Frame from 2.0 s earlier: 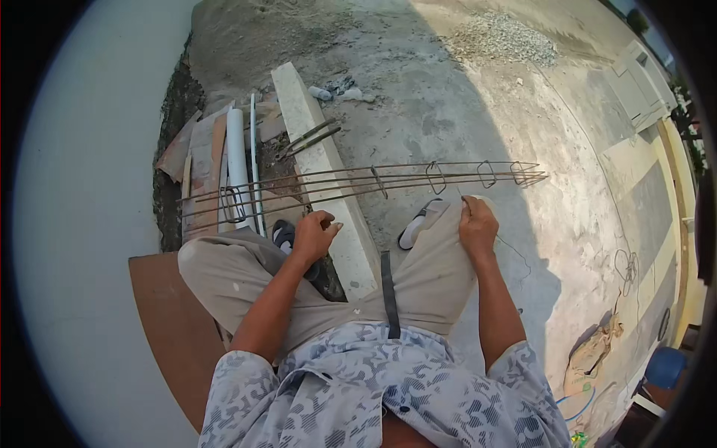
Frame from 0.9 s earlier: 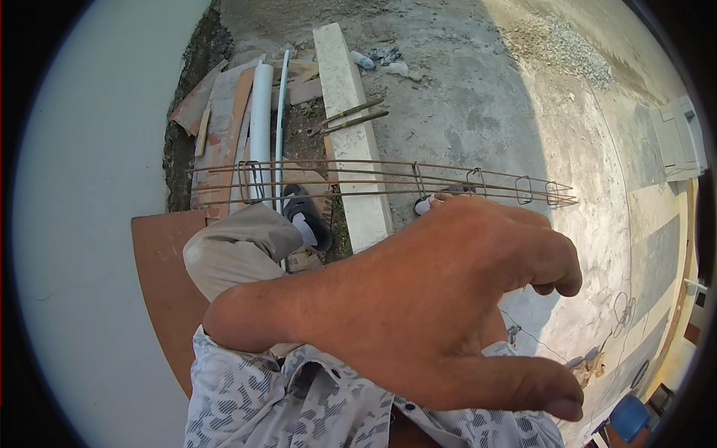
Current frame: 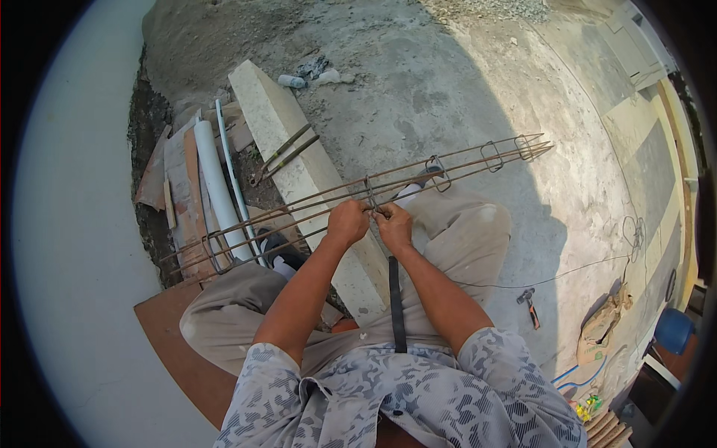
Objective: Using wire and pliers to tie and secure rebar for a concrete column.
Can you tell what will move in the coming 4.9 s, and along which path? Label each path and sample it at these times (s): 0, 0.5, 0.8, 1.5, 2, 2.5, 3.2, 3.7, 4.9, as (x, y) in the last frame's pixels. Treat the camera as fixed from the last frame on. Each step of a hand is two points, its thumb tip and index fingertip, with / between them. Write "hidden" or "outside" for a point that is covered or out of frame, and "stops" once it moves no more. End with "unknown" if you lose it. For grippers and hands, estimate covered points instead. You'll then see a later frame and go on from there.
thin tie wire: (493, 286) (490, 287) (486, 287) (482, 286) (473, 276) (470, 265) (465, 252) (464, 251) (374, 182)
left hand: (366, 213)/(366, 209) (357, 199)/(354, 194) (354, 181)/(352, 170) (358, 182)/(356, 182) (359, 182)/(349, 183) (360, 183)/(348, 182) (363, 181)/(356, 186) (361, 183)/(357, 181) (371, 190)/(366, 186)
right hand: (375, 213)/(377, 211) (375, 213)/(379, 210) (373, 214)/(376, 213) (370, 221)/(373, 219) (375, 208)/(378, 205) (370, 198)/(372, 198) (369, 192)/(372, 188) (371, 197)/(373, 198) (375, 184)/(381, 193)

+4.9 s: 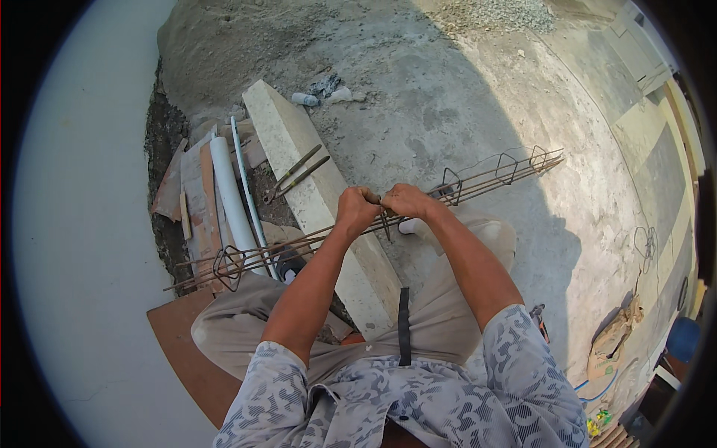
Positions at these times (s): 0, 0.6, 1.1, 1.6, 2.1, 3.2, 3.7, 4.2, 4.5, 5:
rebar cage with stirrups: (379, 218) (379, 222) (387, 226) (380, 223) (379, 228) (367, 232) (376, 227) stops
long-handled pliers: (297, 172) (297, 172) (297, 172) (297, 172) (297, 172) (296, 180) (362, 161) (394, 192) (392, 192) (388, 185)
thin tie wire: (383, 202) (479, 197) (415, 357) (415, 361) (343, 273) hidden (303, 122) stops
left hand: (380, 209)/(376, 206) (379, 218)/(374, 215) (384, 220)/(380, 217) (382, 218)/(377, 216) (383, 231)/(383, 226) (378, 218)/(378, 214) (375, 215)/(376, 204) (385, 229)/(373, 216) stops
right hand: (385, 204)/(391, 212) (389, 234)/(394, 225) (448, 318)/(464, 318) (468, 351)/(479, 332) (388, 237)/(391, 236) (320, 168)/(302, 157) (380, 182)/(394, 181) (433, 183)/(413, 177) (426, 178)/(404, 175) (407, 169)/(396, 170)

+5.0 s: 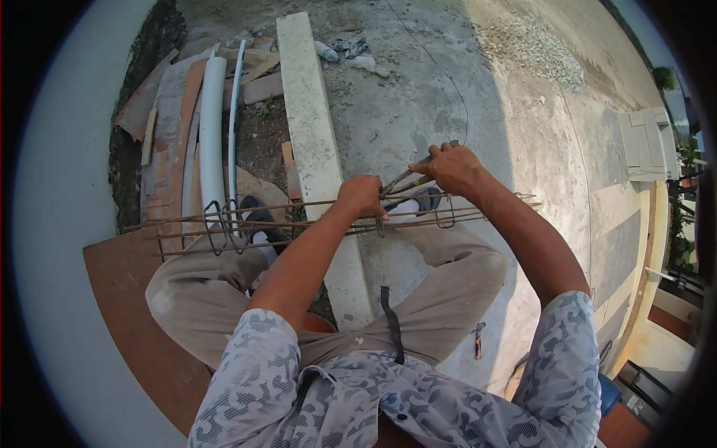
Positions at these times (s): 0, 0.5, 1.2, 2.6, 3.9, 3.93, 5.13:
long-handled pliers: (410, 179) (419, 189) (413, 195) (415, 192) (423, 198) (423, 198) (429, 214)
thin tie wire: (459, 99) (459, 99) hidden hidden (544, 236) (540, 221) (469, 232)
left hand: (383, 219)/(373, 196) (402, 220)/(401, 180) (438, 194)/(440, 174) (434, 195)/(435, 176) (432, 201)/(439, 183) (434, 202)/(440, 184) (435, 222)/(440, 220)
right hand: (433, 171)/(418, 166) (432, 214)/(444, 200) (458, 195)/(461, 191) (458, 216)/(467, 208) (451, 206)/(460, 201) (452, 212)/(462, 208) (455, 235)/(463, 221)

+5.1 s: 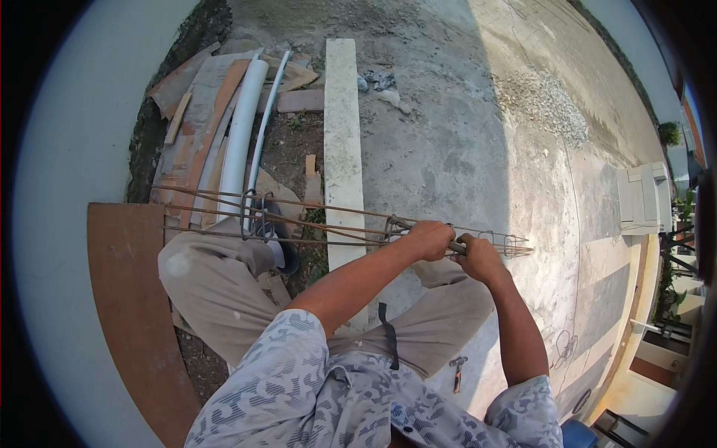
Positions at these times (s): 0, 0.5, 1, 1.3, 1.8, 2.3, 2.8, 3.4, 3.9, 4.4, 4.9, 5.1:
long-handled pliers: (435, 236) (399, 231) (348, 130) (358, 153) (354, 157) stops
thin tie wire: (476, 237) (454, 238) (501, 271) (487, 287) (464, 288) (418, 315) (412, 254) (446, 347) (447, 352) (446, 351) (449, 352) (454, 356)
left hand: (437, 246)/(441, 245) (392, 233)/(417, 221) (353, 144)/(354, 119) (358, 165)/(360, 140) (415, 234)/(418, 229) (413, 253)/(410, 252) (360, 244)/(362, 227) (356, 241)/(362, 232) (329, 240)/(334, 233) (334, 245)/(332, 241) (354, 246)/(351, 240) (356, 249)/(357, 240)
right hand: (454, 259)/(462, 248) (454, 245)/(453, 244) (507, 291)/(506, 290) (494, 314)/(493, 312) (471, 318)/(472, 315) (406, 352)/(410, 338) (412, 260)/(409, 260) (379, 237)/(383, 237) (380, 243)/(383, 242) (378, 246)/(379, 246) (378, 246)/(382, 247) (391, 243)/(391, 244)

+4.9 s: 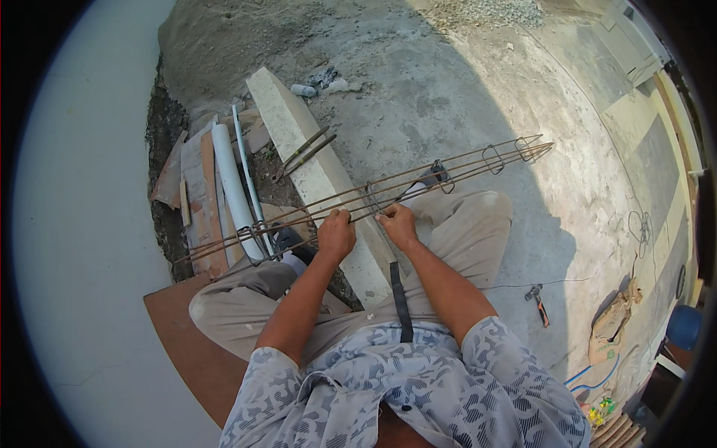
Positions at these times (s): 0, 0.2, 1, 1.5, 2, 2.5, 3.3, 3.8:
thin tie wire: (499, 287) (505, 289) (423, 276) (424, 285) (417, 284) (420, 284) (516, 221) (517, 197)
left hand: (352, 224)/(348, 220) (355, 226)/(353, 218) (382, 213)/(372, 210) (382, 213)/(375, 212) (384, 215)/(370, 212) (386, 216)/(377, 215) (389, 221)/(380, 218) (389, 215)/(381, 212)
right hand: (378, 214)/(383, 213) (386, 205)/(389, 207) (410, 221)/(407, 224) (400, 235)/(399, 233) (388, 233)/(385, 233) (391, 230)/(390, 230) (387, 207)/(398, 218) (407, 222)/(404, 216)

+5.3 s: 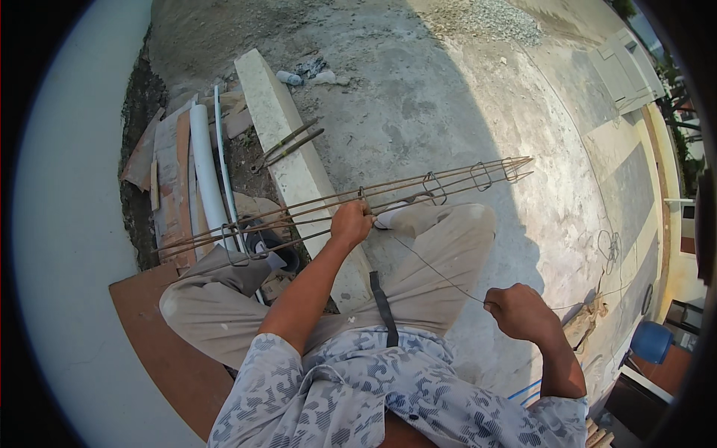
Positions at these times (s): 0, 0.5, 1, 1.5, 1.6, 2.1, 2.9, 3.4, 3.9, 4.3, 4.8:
long-handled pliers: (289, 143) (289, 143) (289, 143) (289, 143) (289, 143) (289, 143) (289, 143) (287, 148) (365, 173) (412, 218) (407, 213)
thin tie wire: (448, 281) (376, 222) (372, 223) (374, 226) (379, 231) (377, 224) (380, 228) (401, 242) (435, 255) (440, 261) (443, 260)
left hand: (373, 218)/(366, 217) (366, 222)/(367, 215) (360, 221)/(367, 217) (362, 226)/(369, 217) (361, 226)/(368, 216) (360, 227)/(372, 217) (362, 224)/(367, 210) (368, 232)/(374, 220) (371, 229)/(370, 227) stops
right hand: (491, 304)/(494, 300) (376, 223)/(383, 214) (373, 219)/(378, 215) (380, 225)/(385, 226) (381, 233)/(387, 234) (388, 233)/(386, 230) (382, 236)/(388, 237) (308, 143)/(296, 131) (378, 196)/(390, 198) (437, 231)/(430, 217) (434, 221)/(419, 199)

